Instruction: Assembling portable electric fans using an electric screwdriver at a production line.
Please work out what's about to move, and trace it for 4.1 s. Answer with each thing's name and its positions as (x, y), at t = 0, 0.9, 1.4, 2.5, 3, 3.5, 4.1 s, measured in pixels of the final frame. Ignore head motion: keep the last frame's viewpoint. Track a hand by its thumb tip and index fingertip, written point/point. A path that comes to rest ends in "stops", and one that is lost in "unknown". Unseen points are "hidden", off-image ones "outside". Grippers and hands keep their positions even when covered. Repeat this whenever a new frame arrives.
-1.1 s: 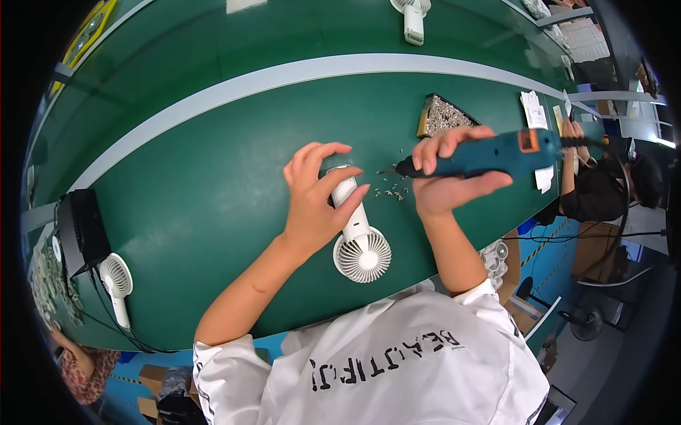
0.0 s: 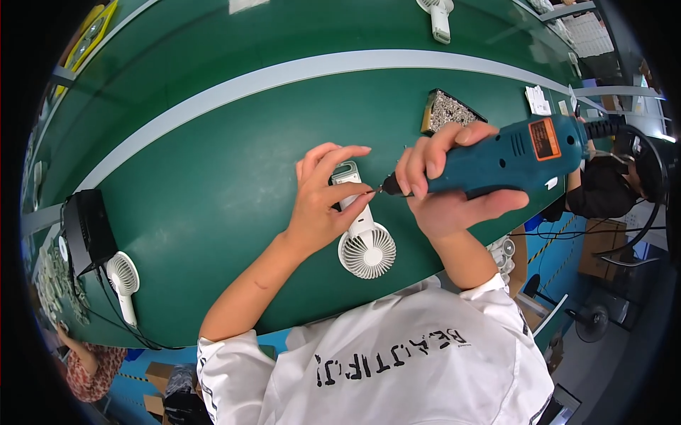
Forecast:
teal electric screwdriver: (492, 160) (497, 163) (511, 172) (505, 167) (491, 147) (435, 140) (421, 129)
left hand: (366, 198)/(365, 192) (361, 188)/(358, 174) (370, 196)/(367, 180) (373, 206)/(370, 201) (374, 212)/(370, 204) (352, 189)/(346, 175) (350, 188)/(342, 177)
right hand: (535, 212)/(463, 135) (522, 217)/(470, 131) (541, 219)/(497, 142) (552, 198)/(498, 139) (539, 160)/(486, 120) (444, 217)/(377, 117) (448, 188)/(374, 114)

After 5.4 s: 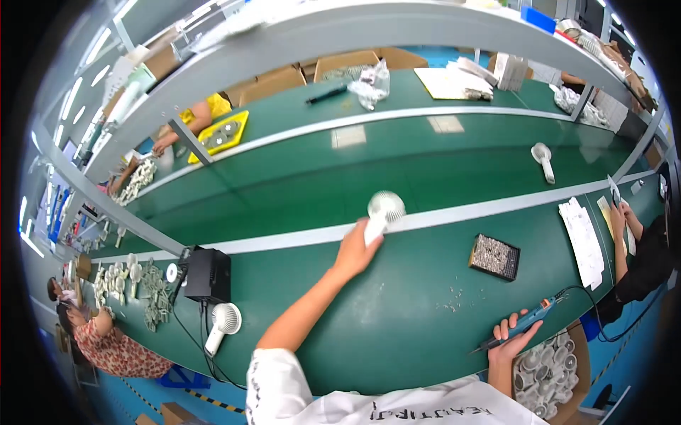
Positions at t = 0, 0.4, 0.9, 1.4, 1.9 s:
teal electric screwdriver: (518, 325) (518, 315) (507, 298) stops
white handheld fan: (381, 216) (371, 152) stops
left hand: (379, 241)/(367, 223) (375, 224)/(353, 208) (395, 280)/(377, 261) (412, 277)/(401, 255) (398, 249)/(391, 229)
right hand: (540, 320)/(524, 310) (536, 312)/(520, 304) (527, 282)/(511, 283) (528, 286)/(519, 287) (521, 292)/(512, 284)

